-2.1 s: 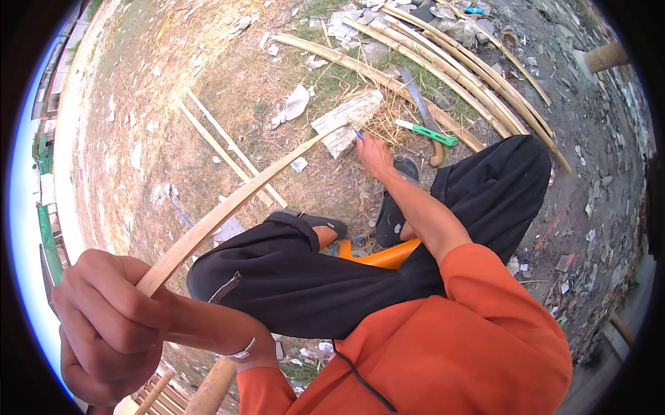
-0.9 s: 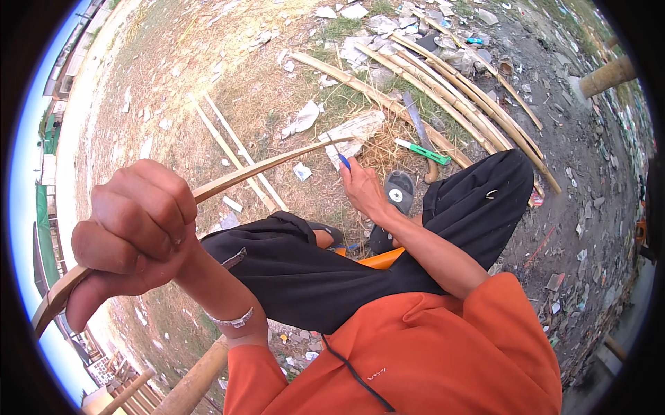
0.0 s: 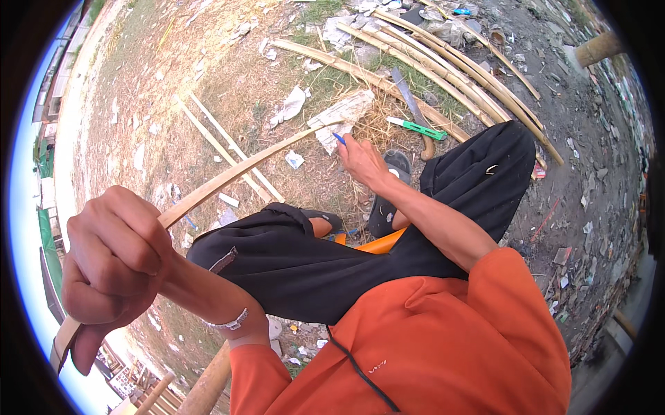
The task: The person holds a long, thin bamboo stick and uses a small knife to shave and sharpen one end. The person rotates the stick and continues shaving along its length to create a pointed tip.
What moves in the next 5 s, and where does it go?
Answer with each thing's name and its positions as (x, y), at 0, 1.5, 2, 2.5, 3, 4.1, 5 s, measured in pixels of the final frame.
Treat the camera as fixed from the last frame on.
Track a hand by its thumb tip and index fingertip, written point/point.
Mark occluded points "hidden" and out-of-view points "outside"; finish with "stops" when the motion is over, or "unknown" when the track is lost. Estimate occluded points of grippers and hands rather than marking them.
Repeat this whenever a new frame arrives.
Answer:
long thin bamboo strip: (238, 170) (232, 161) (217, 155) (222, 156) (225, 153) (226, 153) (225, 158)
small blue-handled knife: (338, 136) (353, 135) (325, 126) (318, 138) (313, 138) (336, 132) (326, 135)
left hand: (95, 376)/(123, 311) (101, 322)/(112, 294) (45, 245)/(83, 261) (43, 245)/(87, 261) (42, 254)/(88, 262) (49, 313)/(89, 263) (49, 317)/(89, 268)
right hand: (338, 147)/(345, 148) (353, 143)/(360, 146) (328, 137)/(334, 136) (323, 149)/(331, 147) (318, 151)/(326, 148) (335, 142)/(342, 142) (329, 147)/(334, 145)

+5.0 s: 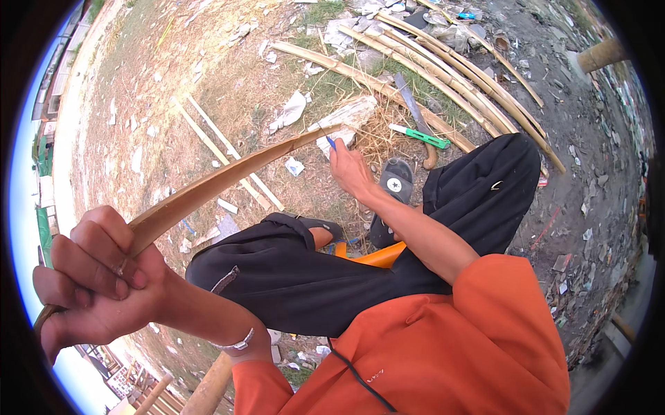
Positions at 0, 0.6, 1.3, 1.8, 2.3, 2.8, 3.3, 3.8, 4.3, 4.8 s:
long thin bamboo strip: (226, 176) (232, 172) (233, 173) (243, 193) (250, 189) (247, 182) (243, 182) (253, 174) stops
small blue-handled knife: (330, 141) (348, 136) (354, 137) (338, 149) (337, 147) (361, 135) (349, 140) (354, 145) (342, 138) (350, 136)
right hand: (333, 154)/(339, 151) (349, 147)/(356, 145) (356, 147)/(362, 146) (342, 157)/(350, 155) (342, 157)/(348, 158) (363, 143)/(370, 151) (352, 149)/(357, 152) (352, 151)/(359, 151) (347, 148)/(353, 148) (353, 143)/(359, 144)

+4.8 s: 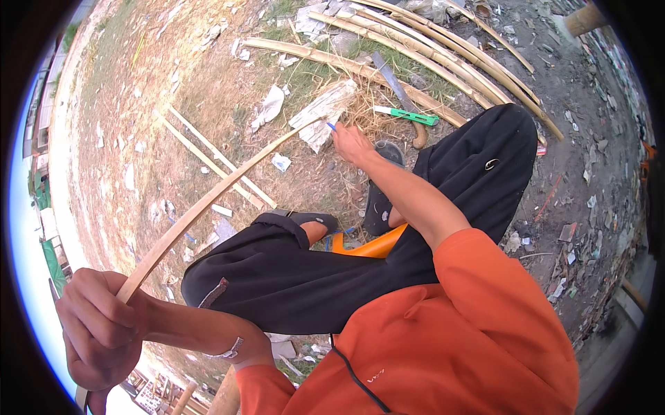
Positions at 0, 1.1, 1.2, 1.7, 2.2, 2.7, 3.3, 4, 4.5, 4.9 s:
long thin bamboo strip: (216, 192) (196, 193) (194, 194) (197, 194) (198, 192) (203, 189) (194, 185) (192, 192) (197, 200) (201, 220)
small blue-handled knife: (330, 126) (301, 135) (304, 134) (316, 130) (328, 130) (341, 128) (327, 126) (336, 129) (305, 131) (318, 133)
right hand: (334, 133)/(341, 133) (307, 145)/(315, 143) (311, 145)/(319, 143) (320, 140)/(326, 138) (328, 137)/(333, 136) (344, 132)/(349, 130) (329, 131)/(337, 133) (340, 138)/(346, 137) (315, 136)/(322, 148) (327, 132)/(336, 143)

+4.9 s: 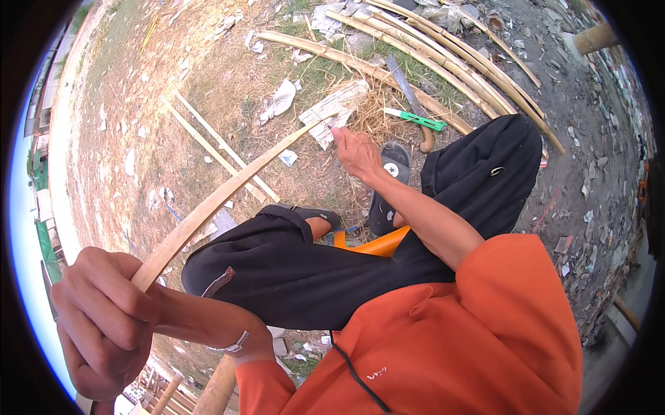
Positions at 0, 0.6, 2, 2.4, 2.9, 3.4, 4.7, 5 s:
long thin bamboo strip: (222, 194) (235, 180) (226, 184) (229, 174) (229, 172) (219, 164) (226, 181) (228, 179)
small blue-handled knife: (330, 128) (345, 128) (329, 128) (335, 130) (349, 127) (316, 131) (325, 128) (337, 128)
right hand: (340, 127)/(347, 138) (345, 128)/(351, 138) (332, 132)/(341, 151) (339, 133)/(347, 151) (348, 130)/(357, 143) (322, 134)/(333, 162) (331, 133)/(342, 152) (340, 131)/(349, 151)

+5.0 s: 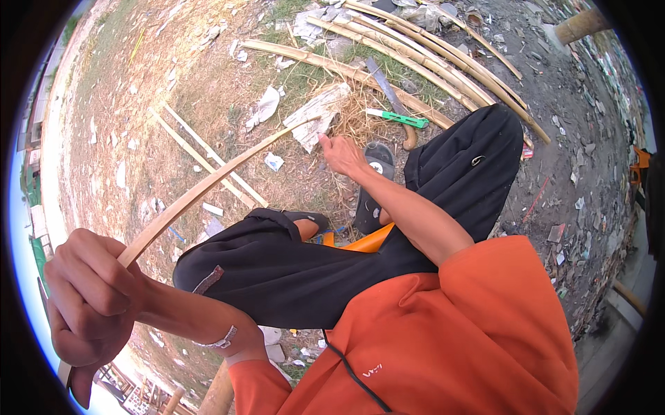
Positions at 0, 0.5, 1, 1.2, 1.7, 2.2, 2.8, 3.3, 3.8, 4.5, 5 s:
small blue-handled knife: (319, 134) (327, 128) (328, 130) (335, 133) (305, 106) (297, 138) (308, 139) (316, 140) (320, 137) (329, 132) (324, 133)
right hand: (322, 136)/(333, 155) (325, 129)/(337, 147) (329, 130)/(340, 143) (337, 132)/(348, 146) (312, 108)/(327, 133) (305, 136)/(322, 163) (312, 141)/(327, 160) (314, 140)/(329, 162) (322, 136)/(335, 159) (333, 133)/(346, 144) (325, 138)/(338, 160)

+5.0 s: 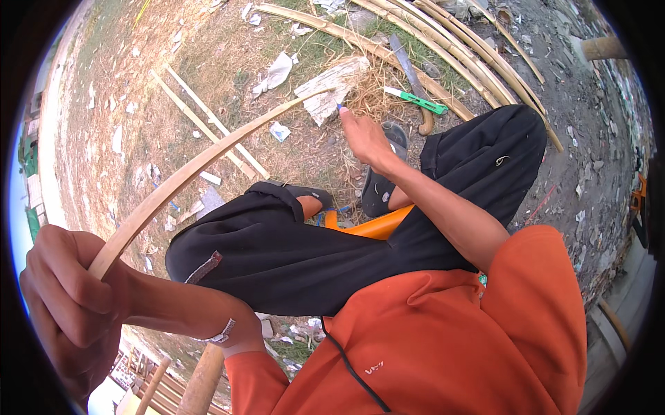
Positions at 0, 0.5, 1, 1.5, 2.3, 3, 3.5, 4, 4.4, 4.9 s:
long thin bamboo strip: (205, 160) (212, 160) (218, 153) (216, 154) (229, 152) (218, 155) (213, 133) (212, 142) (217, 141) (213, 152)
small blue-handled knife: (340, 106) (317, 110) (316, 116) (322, 116) (329, 110) (341, 109) (344, 104) (329, 99) (340, 100) (306, 104)
right hand: (341, 111)/(351, 136) (322, 118)/(331, 148) (320, 123)/(331, 149) (322, 121)/(327, 146) (332, 110)/(337, 132) (344, 109)/(349, 126) (344, 108)/(347, 125) (333, 100)/(337, 121) (341, 101)/(346, 121) (319, 103)/(331, 130)

